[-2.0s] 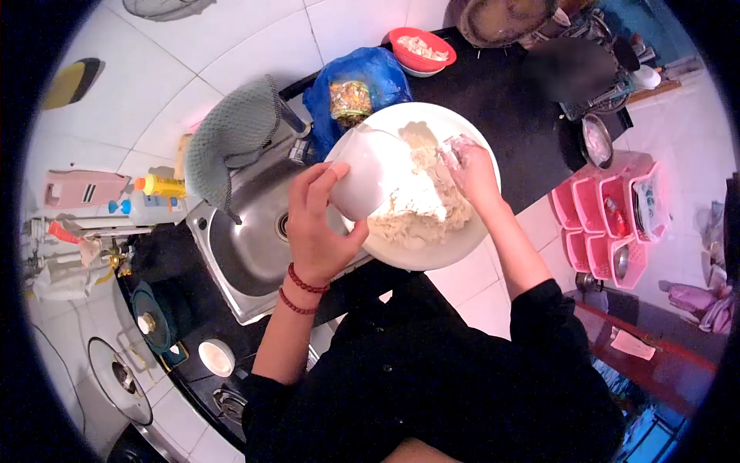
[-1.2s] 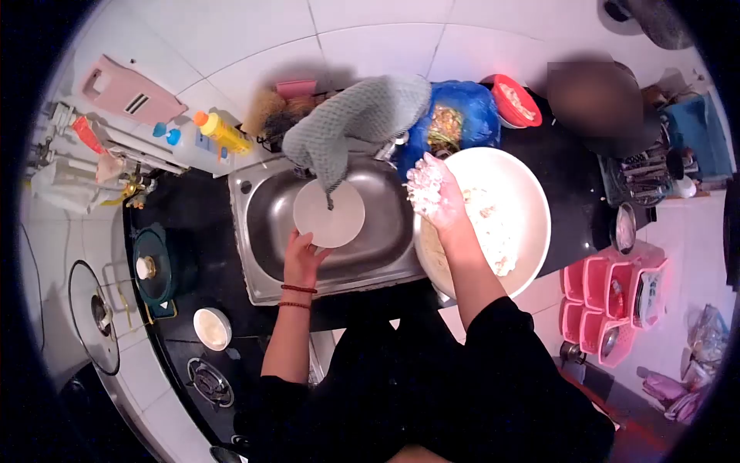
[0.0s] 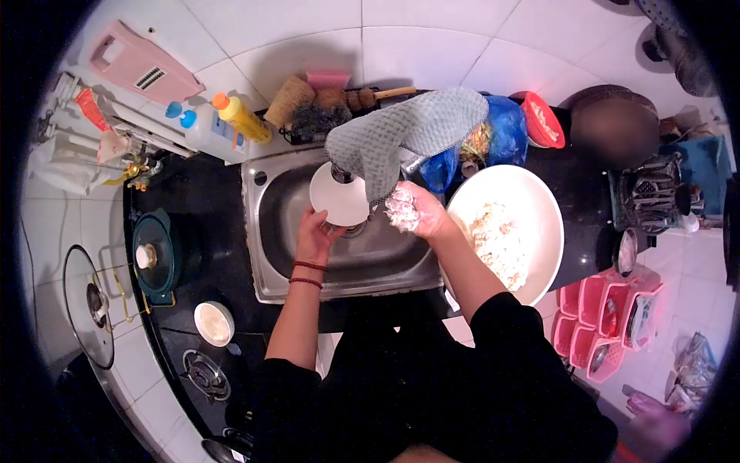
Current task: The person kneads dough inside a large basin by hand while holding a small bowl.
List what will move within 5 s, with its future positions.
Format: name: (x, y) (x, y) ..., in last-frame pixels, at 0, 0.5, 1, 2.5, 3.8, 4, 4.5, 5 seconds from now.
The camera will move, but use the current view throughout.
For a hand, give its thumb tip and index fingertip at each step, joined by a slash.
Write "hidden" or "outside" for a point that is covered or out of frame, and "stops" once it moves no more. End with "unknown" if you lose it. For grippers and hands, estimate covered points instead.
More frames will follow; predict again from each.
small white bowl: (342, 196) (343, 192) (357, 212) (425, 238) (475, 213) (472, 209) (462, 211) (445, 215)
left hand: (323, 212)/(322, 198) (325, 210)/(323, 198) (333, 234)/(333, 212) (399, 263)/(394, 232) (460, 232)/(442, 198) (456, 228)/(441, 193) (443, 236)/(425, 201) (426, 241)/(404, 207)
right hand: (397, 182)/(398, 191) (400, 179)/(402, 189) (452, 225)/(461, 202) (510, 274)/(504, 258) (505, 233)/(504, 229) (508, 238)/(508, 230) (474, 230)/(476, 217) (461, 267)/(452, 256)

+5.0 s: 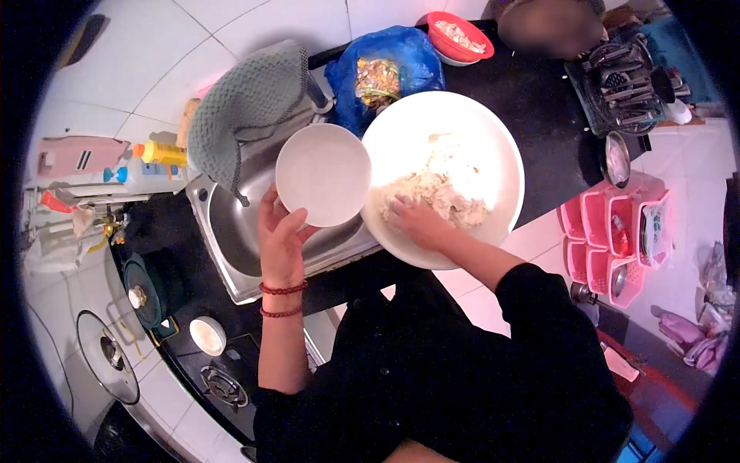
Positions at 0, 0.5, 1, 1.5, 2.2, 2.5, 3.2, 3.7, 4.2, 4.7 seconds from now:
small white bowl: (323, 175) (319, 184) (320, 184) (317, 186) (318, 189) (326, 187) (340, 184) (378, 178) (411, 177) (435, 174)
shaggy flour dough: (439, 191) (444, 187) (432, 194) (438, 191) (440, 190) (439, 188) (440, 191) (442, 186) (451, 197) (453, 199)
left hand: (299, 209)/(282, 181) (296, 218)/(281, 188) (297, 219)/(281, 188) (292, 222)/(276, 192) (293, 223)/(277, 192) (300, 222)/(283, 189) (312, 218)/(297, 183) (348, 209)/(336, 174) (382, 203)/(367, 165) (409, 198)/(392, 160)
right hand: (405, 220)/(391, 211) (400, 208)/(388, 187) (416, 147)/(415, 131) (419, 235)/(401, 225) (405, 220)/(393, 203) (399, 192)/(397, 183) (462, 186)/(479, 163) (406, 180)/(414, 166) (456, 218)/(461, 187) (455, 215)/(456, 204)

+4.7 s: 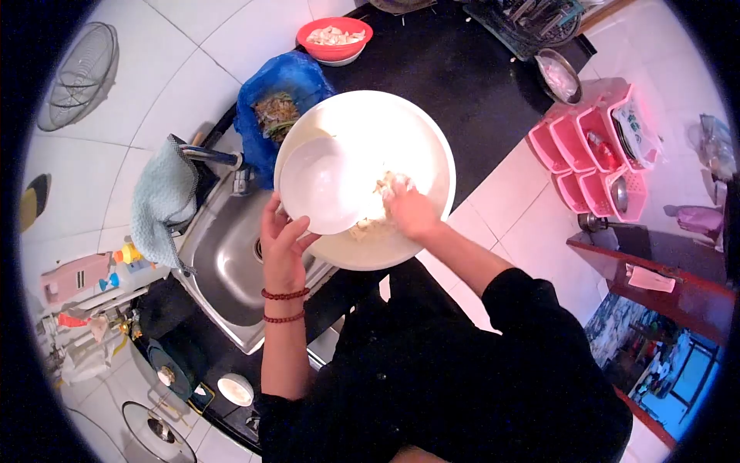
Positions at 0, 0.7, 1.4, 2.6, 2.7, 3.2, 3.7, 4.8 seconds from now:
small white bowl: (325, 185) (358, 177) (326, 178) (293, 202) (290, 206) (290, 214) (292, 213) (275, 214)
shaggy flour dough: (377, 194) (391, 197) (374, 201) (359, 174) (358, 171) (366, 185) (366, 172) (360, 186)
left hand: (303, 219)/(285, 191) (344, 206)/(320, 170) (309, 211)/(285, 181) (284, 237)/(259, 208) (281, 241)/(255, 214) (282, 252)/(255, 223) (282, 251)/(256, 222) (262, 251)/(243, 222)
right hand: (395, 206)/(393, 195) (372, 243)/(369, 237) (385, 235)/(383, 230) (380, 158)/(389, 122) (373, 133)/(383, 100) (405, 203)/(400, 191) (400, 163)/(403, 147) (391, 193)/(382, 180)

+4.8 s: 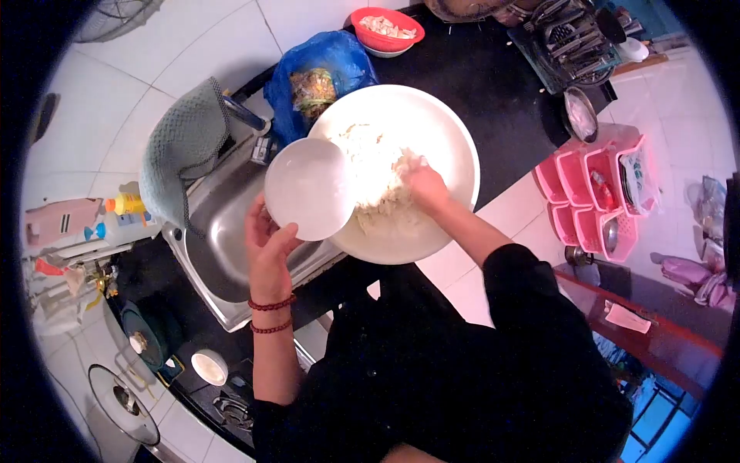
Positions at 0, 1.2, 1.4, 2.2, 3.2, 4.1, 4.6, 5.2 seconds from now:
small white bowl: (310, 189) (296, 205) (289, 197) (271, 195) (266, 187) (286, 164) (274, 185) (266, 196)
shaggy flour dough: (382, 179) (374, 187) (367, 183) (366, 178) (373, 183) (371, 184) (366, 195) (370, 188)
left hand: (291, 225)/(270, 191) (280, 239)/(258, 206) (275, 234)/(253, 199) (253, 233)/(236, 201) (250, 225)/(232, 196) (271, 200)/(249, 171) (258, 224)/(236, 195) (252, 236)/(235, 206)
right hand: (412, 192)/(404, 177) (388, 210)/(403, 194) (376, 196)/(387, 169) (387, 162)/(388, 152) (366, 196)/(355, 182) (381, 150)/(387, 139) (322, 166)/(335, 166) (366, 187)/(367, 186)

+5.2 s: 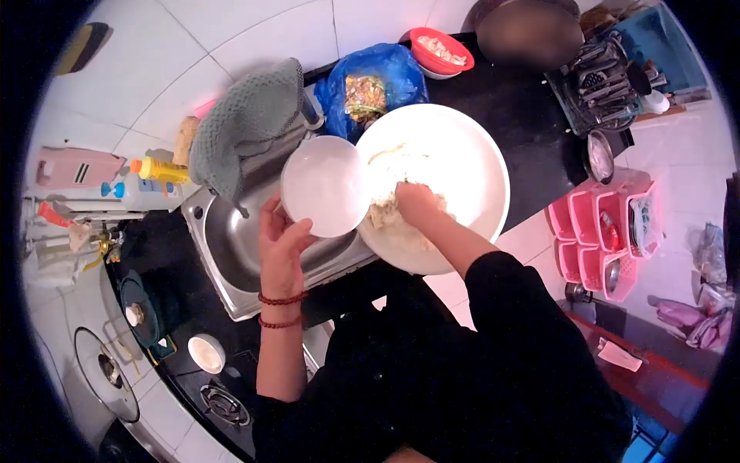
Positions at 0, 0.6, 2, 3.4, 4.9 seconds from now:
small white bowl: (326, 186) hidden (324, 204) (331, 204) (328, 196)
shaggy flour dough: (407, 199) (406, 195) (397, 194) (426, 182) (429, 198)
right hand: (404, 198)/(404, 197) (393, 158)/(393, 148) (410, 223)/(413, 181) (403, 240)/(413, 221) (440, 218)/(452, 186)

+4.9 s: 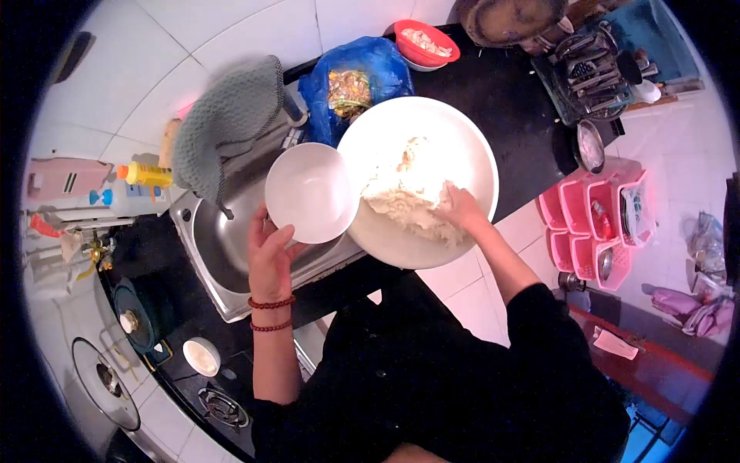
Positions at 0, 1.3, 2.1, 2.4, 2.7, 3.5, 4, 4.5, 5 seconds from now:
small white bowl: (312, 193) (317, 183) (292, 194) (293, 184) (314, 170) (363, 151) (340, 161) (312, 177) (306, 178)
left hand: (288, 227)/(273, 200) (292, 217)/(280, 189) (270, 230)/(256, 202) (270, 219)/(254, 194) (295, 203)/(273, 176) (355, 177)/(326, 149) (323, 191)/(302, 162) (296, 211)/(272, 184) (290, 212)/(267, 185)
right hand: (429, 212)/(440, 179) (459, 182)/(460, 169) (391, 134)/(392, 132) (365, 182)/(360, 159) (391, 168)/(384, 164) (411, 215)/(407, 207) (384, 229)/(378, 223) (388, 164)/(383, 157) (386, 214)/(376, 205)

